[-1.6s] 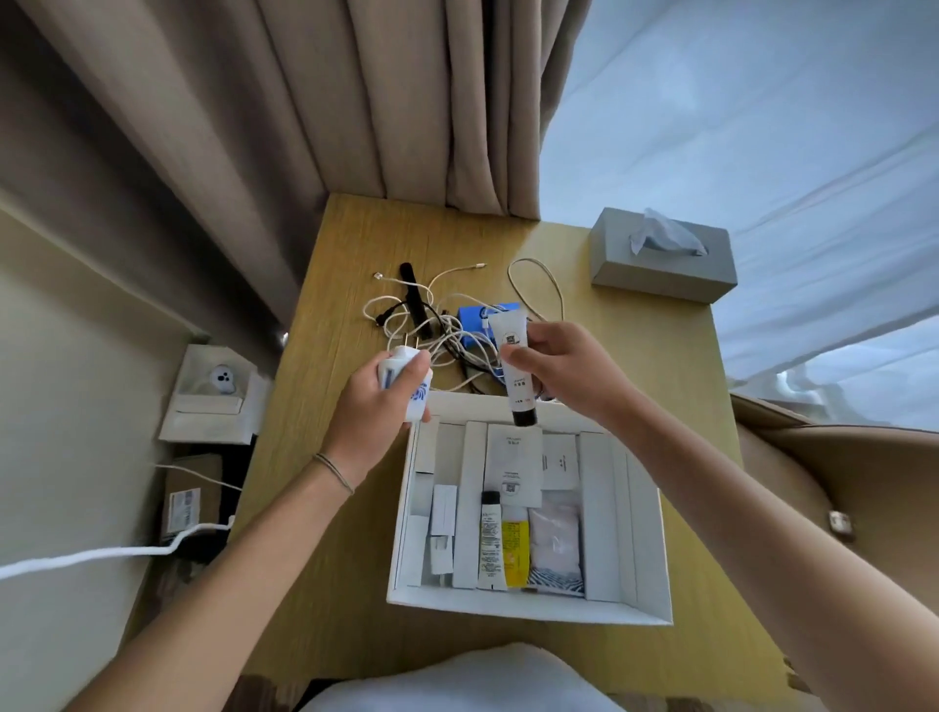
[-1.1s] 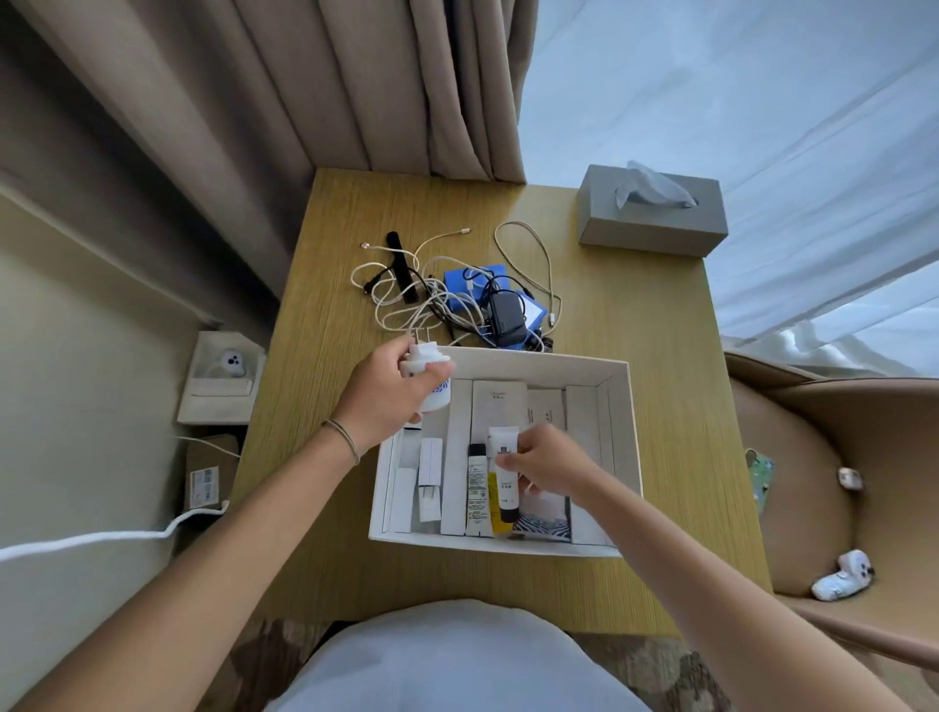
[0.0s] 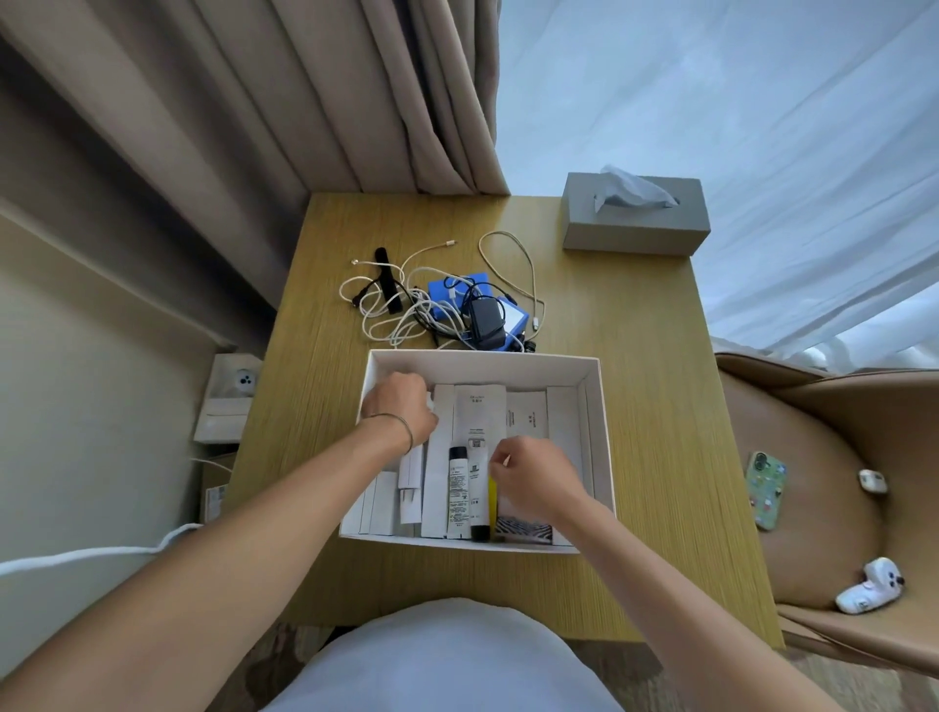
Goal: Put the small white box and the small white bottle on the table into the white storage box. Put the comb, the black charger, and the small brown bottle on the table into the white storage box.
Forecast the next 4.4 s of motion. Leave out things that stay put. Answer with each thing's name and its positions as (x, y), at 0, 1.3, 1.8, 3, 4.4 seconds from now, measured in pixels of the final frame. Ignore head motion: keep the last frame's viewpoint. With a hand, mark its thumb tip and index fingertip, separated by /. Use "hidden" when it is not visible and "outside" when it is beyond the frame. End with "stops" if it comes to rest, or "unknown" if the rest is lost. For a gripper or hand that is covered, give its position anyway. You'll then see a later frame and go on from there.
black comb: (387, 279) (387, 279) (390, 276) (397, 375) (428, 485)
black charger: (486, 320) (486, 320) (486, 320) (484, 295) (470, 415)
left hand: (429, 413)/(416, 407) (368, 255)/(367, 270) (392, 269)/(380, 270) (397, 355)/(393, 358) (477, 419)/(468, 368)
right hand: (497, 459)/(491, 472) (479, 286)/(467, 295) (496, 292)/(486, 296) (472, 316)/(482, 282) (512, 349)/(505, 329)

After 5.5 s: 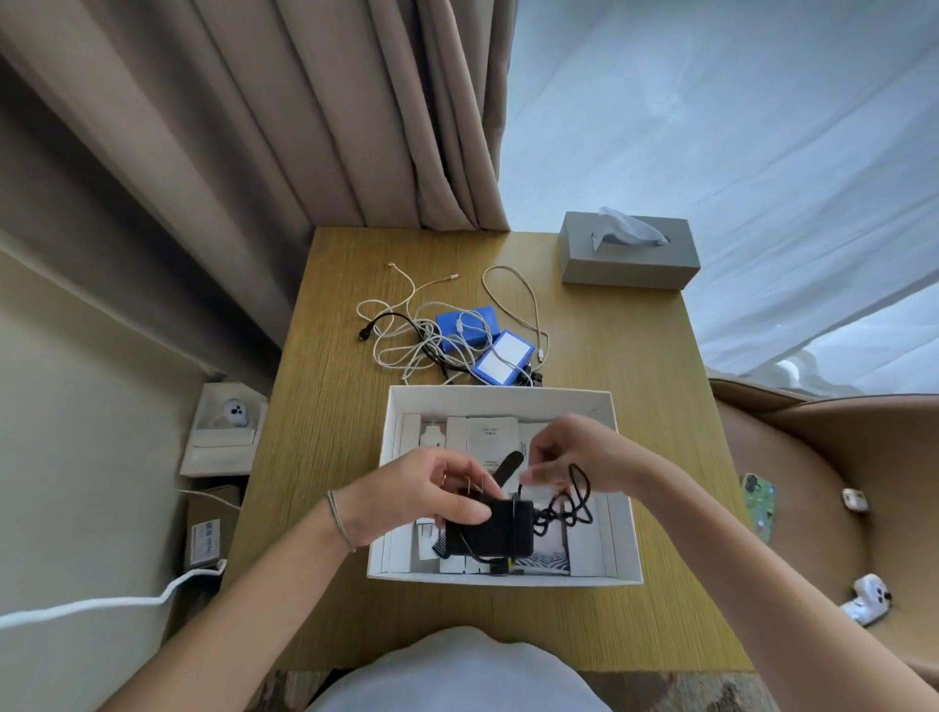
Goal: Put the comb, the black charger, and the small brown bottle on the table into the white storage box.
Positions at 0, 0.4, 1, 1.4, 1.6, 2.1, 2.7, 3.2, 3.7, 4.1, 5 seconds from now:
black comb: (481, 496) (464, 524) (476, 510) (479, 505) (479, 505) (492, 519) stops
black charger: (493, 529) (491, 490) (526, 456) (537, 437) stops
small brown bottle: hidden hidden hidden hidden hidden hidden hidden hidden (546, 398) (553, 369) (540, 408)
left hand: (488, 511)/(496, 497) (482, 476)/(476, 458) (474, 449)/(495, 473) (450, 472)/(469, 475) (450, 472)/(466, 475) (455, 458)/(471, 460) (491, 355)/(501, 359) (483, 355)/(489, 359) (450, 371)/(468, 379) (460, 399)/(459, 396) (453, 338)/(471, 341)
right hand: (522, 479)/(543, 485) (504, 472)/(498, 473) (537, 478)/(538, 453) (543, 441)/(555, 460) (541, 444)/(550, 463) (550, 443)/(558, 438) (554, 364)/(539, 360) (548, 382)/(535, 377) (550, 392)/(542, 396) (544, 368)/(559, 374) (536, 417)/(521, 380)

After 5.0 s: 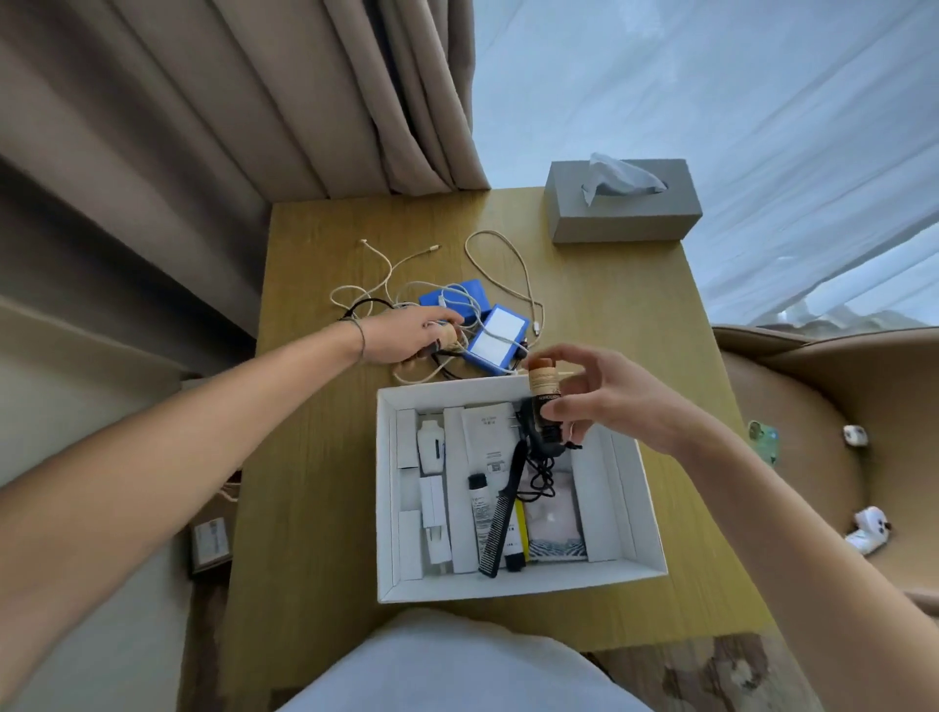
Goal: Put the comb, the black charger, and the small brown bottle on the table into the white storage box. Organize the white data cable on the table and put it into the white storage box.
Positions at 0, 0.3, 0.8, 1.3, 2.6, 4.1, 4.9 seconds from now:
small brown bottle: (547, 402) (563, 506) (576, 553) (579, 534) stops
small brown bottle: (442, 336) (453, 367) (522, 487) (553, 552) (533, 530) stops
thick white data cable: (433, 305) (433, 305) (433, 305) (433, 305) (437, 321) (462, 240) (359, 177)
left hand: (442, 326)/(462, 326) (451, 345)/(478, 346) (530, 464)/(530, 445) (553, 511)/(549, 499) (451, 353)/(462, 339) (464, 174)/(477, 181) outside/(308, 18)
right hand: (544, 416)/(524, 374) (553, 487)/(547, 475) (566, 514)/(576, 513) (581, 475)/(580, 479) (517, 319)/(502, 324) (458, 150)/(437, 140) (404, 314)/(408, 326)

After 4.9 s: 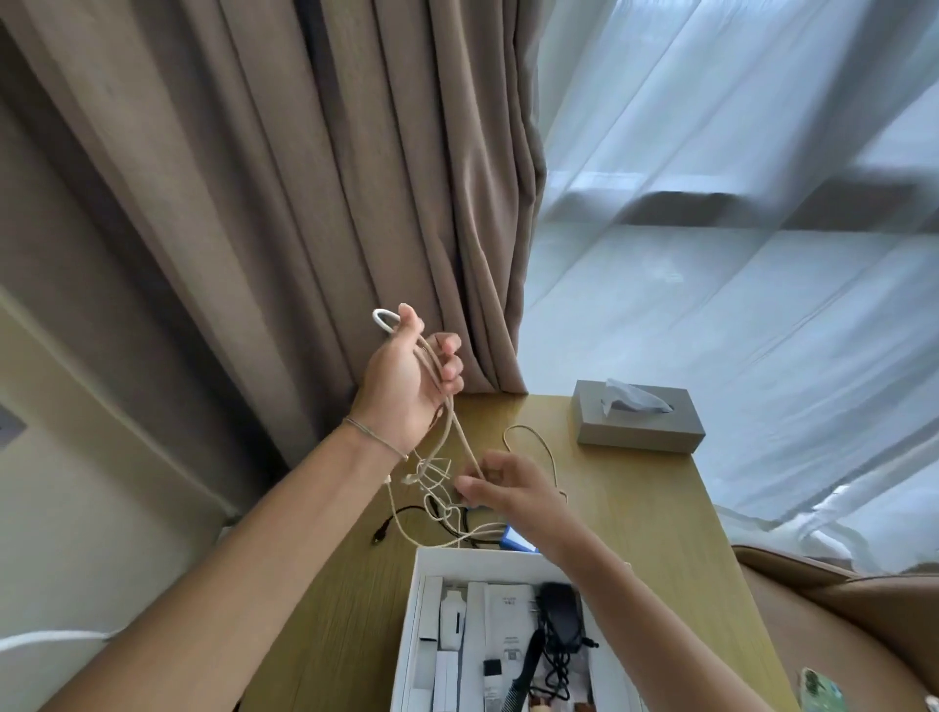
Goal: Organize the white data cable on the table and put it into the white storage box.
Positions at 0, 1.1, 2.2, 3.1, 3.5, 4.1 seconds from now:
thick white data cable: (436, 385) (403, 416) (452, 468) (492, 609) (509, 649) (506, 627)
left hand: (407, 303)/(439, 327) (384, 348)/(409, 373) (476, 465)/(483, 460) (493, 569)/(496, 555) (499, 591)/(510, 627) (480, 596)/(464, 576)
right hand: (453, 479)/(454, 489) (476, 453)/(467, 479) (483, 457)/(484, 448) (514, 616)/(507, 633) (551, 677)/(536, 679) (576, 693)/(564, 683)

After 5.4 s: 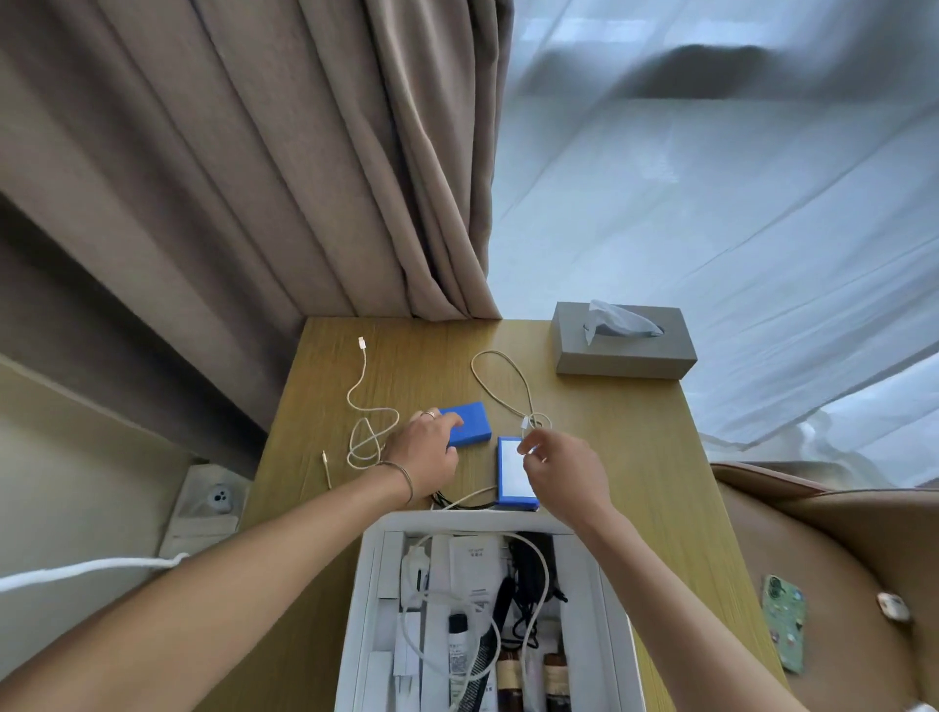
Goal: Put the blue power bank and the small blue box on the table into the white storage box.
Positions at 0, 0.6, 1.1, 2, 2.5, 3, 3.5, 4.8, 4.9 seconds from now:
plain blue power bank: (464, 424) (469, 422) (443, 382) (336, 402) (328, 445) (343, 558) (453, 591) (477, 583) (477, 583)
blue box with white label: (515, 473) (515, 473) (515, 473) (516, 462) (540, 436) (623, 486) (669, 534) (562, 591) (555, 591)
left hand: (449, 442)/(458, 417) (460, 444)/(464, 401) (448, 410)/(434, 366) (361, 392)/(347, 380) (349, 436)/(347, 414) (370, 549)/(368, 512) (483, 581)/(437, 559) (458, 652)/(472, 666) (455, 640)/(458, 669)
right hand: (537, 456)/(518, 451) (536, 470)/(520, 465) (519, 461)/(506, 453) (494, 443)/(516, 432) (507, 418)/(538, 393) (580, 463)/(611, 431) (620, 513)/(657, 468) (518, 572)/(539, 533) (510, 575)/(538, 539)

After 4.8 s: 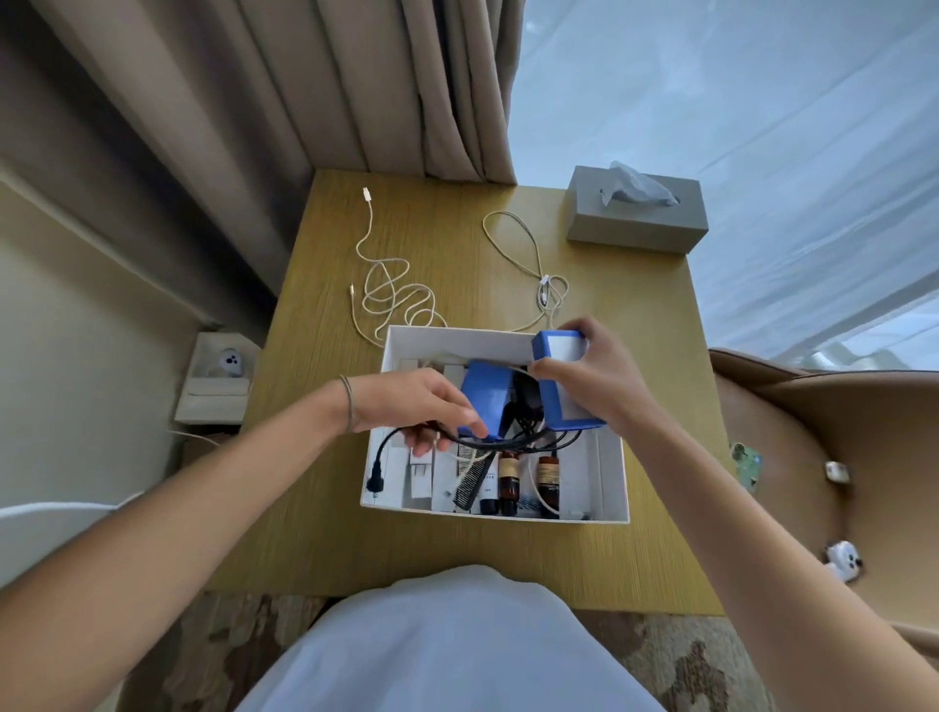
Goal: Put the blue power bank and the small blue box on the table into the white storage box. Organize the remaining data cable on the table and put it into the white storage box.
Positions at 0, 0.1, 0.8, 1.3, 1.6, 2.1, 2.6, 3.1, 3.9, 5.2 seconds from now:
blue box with white label: (568, 380) (558, 392) (556, 426) (565, 425) stops
off-white data cable: (530, 267) (530, 267) (530, 267) (530, 267) (530, 267) (524, 271) (524, 272) (551, 258) (426, 227) (415, 233)
thin white data cable: (387, 286) (387, 286) (387, 286) (387, 286) (387, 286) (387, 286) (387, 286) (387, 286) (493, 312) (498, 317)
left hand: (475, 416)/(486, 432) (472, 413)/(473, 438) (452, 448)/(473, 451) (465, 368)/(485, 372) (501, 287)/(518, 294) (559, 293)/(557, 294) (577, 290)/(567, 302) (623, 191)/(634, 217) (207, 62)/(206, 95) (411, 175)/(401, 235)
right hand: (530, 364)/(550, 339) (520, 377)/(546, 354) (529, 418)/(557, 389) (552, 337)/(545, 343) (587, 276)/(573, 277) (616, 298)/(604, 299) (657, 302)/(643, 298) (639, 258)/(654, 214) (570, 197)/(571, 205) (406, 199)/(409, 228)

